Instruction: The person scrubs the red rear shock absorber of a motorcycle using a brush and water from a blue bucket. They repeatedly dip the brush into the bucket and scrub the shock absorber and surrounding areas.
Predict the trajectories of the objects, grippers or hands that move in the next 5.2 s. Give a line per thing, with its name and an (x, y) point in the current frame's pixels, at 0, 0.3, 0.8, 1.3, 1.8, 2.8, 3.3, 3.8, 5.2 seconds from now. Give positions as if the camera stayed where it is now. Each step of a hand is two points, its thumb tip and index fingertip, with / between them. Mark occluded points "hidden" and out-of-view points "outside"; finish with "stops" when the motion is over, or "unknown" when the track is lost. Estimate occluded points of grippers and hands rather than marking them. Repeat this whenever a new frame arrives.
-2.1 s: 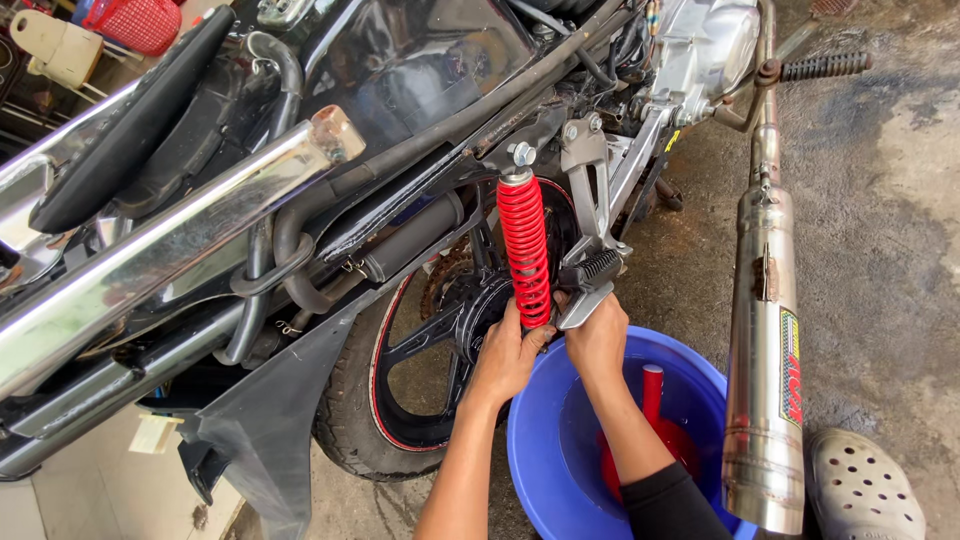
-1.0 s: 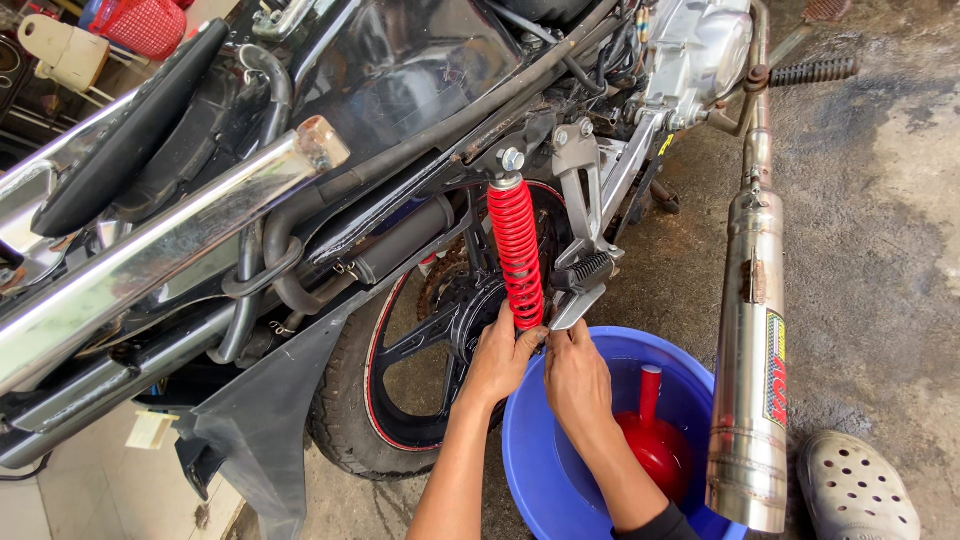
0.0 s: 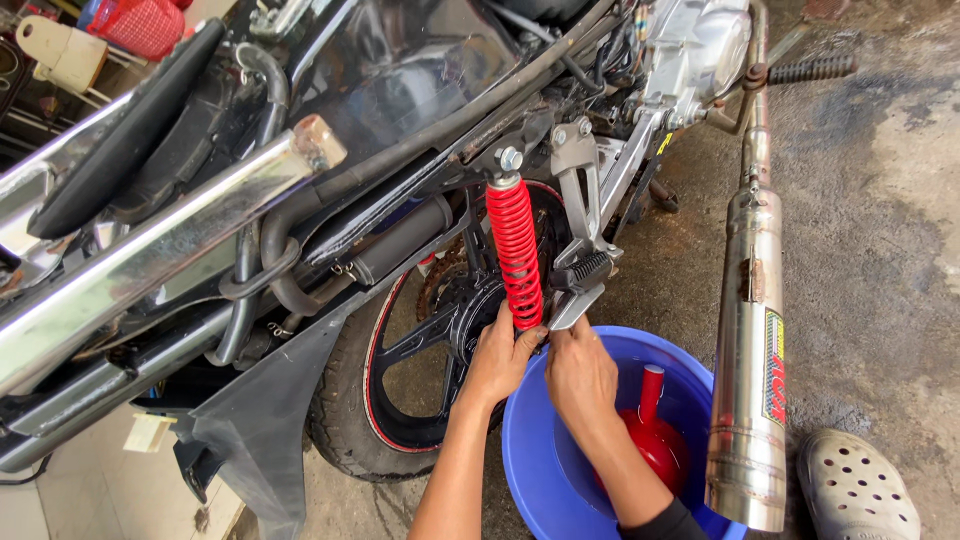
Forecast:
right hand: (559, 344)/(553, 337) (556, 346)/(553, 340) (558, 348)/(555, 347) (560, 337)/(554, 339) (558, 345)/(546, 338) (564, 344)/(549, 324) (568, 342)/(552, 324) (568, 343)/(555, 325) (559, 368)/(557, 342)

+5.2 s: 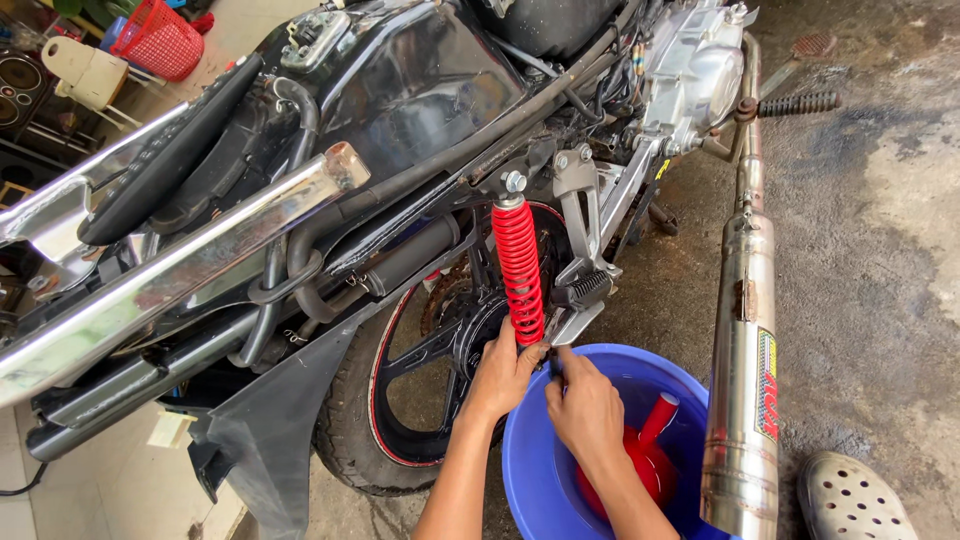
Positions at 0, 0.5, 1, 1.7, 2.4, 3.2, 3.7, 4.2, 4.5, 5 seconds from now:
small dark scrubbing pad: (555, 364) (547, 369) (550, 368) (582, 356) hidden hidden hidden hidden hidden (547, 381)
right hand: (560, 384)/(558, 358) (549, 388)/(550, 373) (547, 385)/(547, 343) (565, 354)/(578, 334) (536, 389)/(537, 349) (538, 385)/(551, 330) (539, 383)/(552, 329) (538, 410)/(545, 341) (538, 400)/(547, 335) (540, 394)/(543, 350)

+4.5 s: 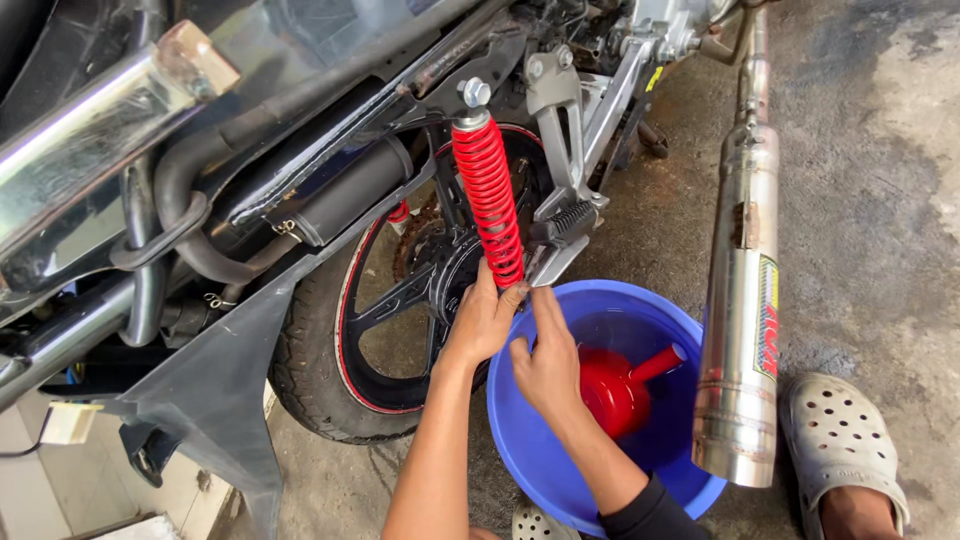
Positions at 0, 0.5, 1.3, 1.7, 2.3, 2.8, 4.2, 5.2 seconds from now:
right hand: (521, 341)/(528, 273) (524, 334)/(526, 288) (528, 330)/(531, 278) (511, 354)/(532, 285) (508, 359)/(536, 288) (512, 354)/(538, 287) (521, 340)/(528, 284) (507, 354)/(536, 288)

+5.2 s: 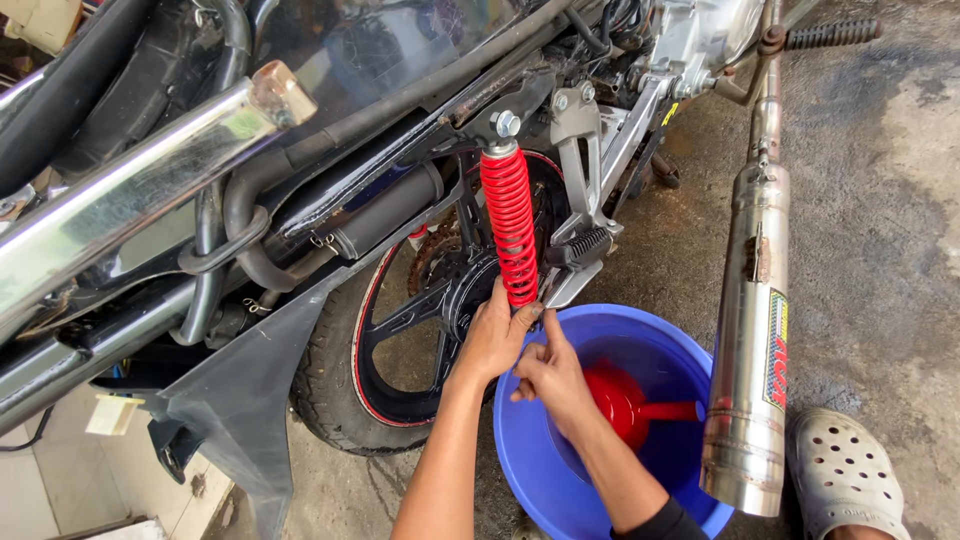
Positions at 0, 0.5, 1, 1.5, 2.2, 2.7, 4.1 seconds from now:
right hand: (515, 369)/(546, 307) (518, 371)/(545, 307) (530, 349)/(547, 292) (532, 359)/(543, 298) (534, 352)/(535, 302) (533, 350)/(539, 292) (619, 339)/(621, 346)

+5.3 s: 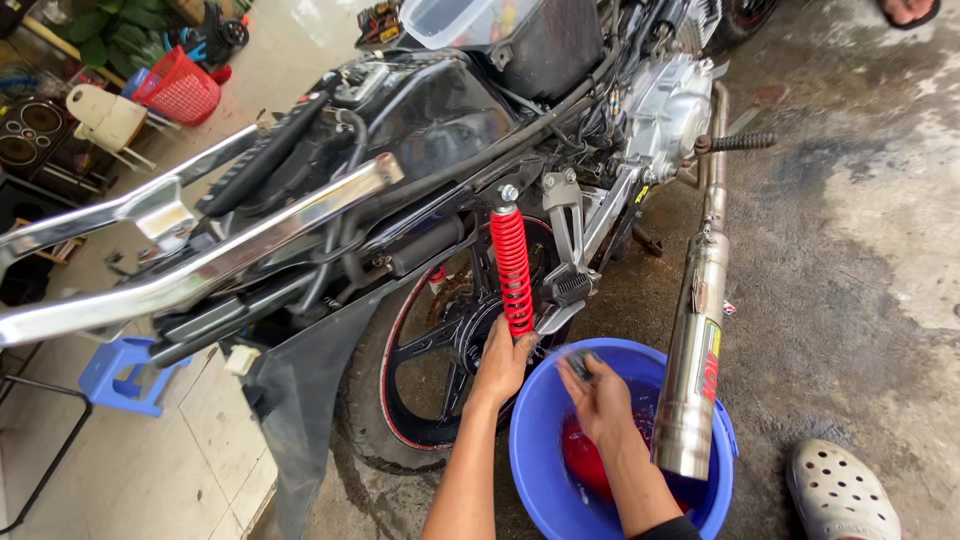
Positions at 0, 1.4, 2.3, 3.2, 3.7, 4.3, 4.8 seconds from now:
small dark scrubbing pad: (579, 364) (575, 407) (562, 348) (597, 332) hidden hidden hidden
left hand: (534, 333)/(518, 316) (490, 426)/(489, 417) (522, 369)/(520, 362) (505, 442)/(495, 423) (523, 349)/(514, 348) (554, 315)/(547, 300) (539, 314)/(526, 294)
right hand: (584, 357)/(582, 356) (571, 405)/(570, 362) (559, 358)/(555, 334) (576, 340)/(584, 324) (571, 313)/(572, 308) (569, 313)/(570, 307) (576, 299)/(579, 294)

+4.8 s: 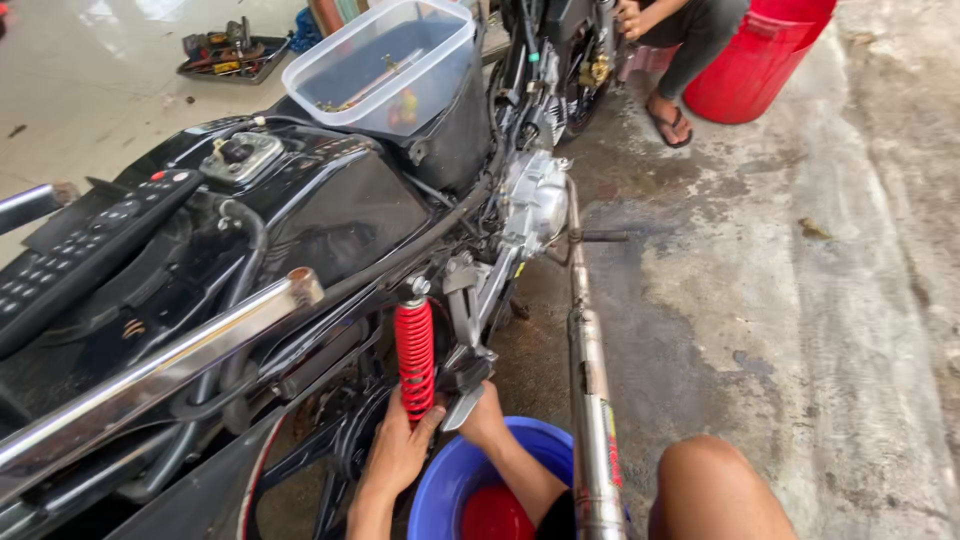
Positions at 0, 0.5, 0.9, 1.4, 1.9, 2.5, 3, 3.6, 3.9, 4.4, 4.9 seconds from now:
left hand: (441, 408)/(421, 383) (433, 397)/(415, 375) (416, 398)/(418, 395) (406, 402)/(412, 401) (413, 403)/(414, 397) (415, 401)/(416, 396) stops
right hand: (465, 376)/(468, 371) (449, 393)/(451, 386) (446, 388)/(448, 381) (449, 393)/(451, 385) (450, 388)/(452, 381) (440, 385)/(443, 377) (452, 375)/(455, 366) (441, 374)/(446, 365) (447, 378)/(451, 368) (456, 394)/(457, 400) (443, 422)/(437, 411)

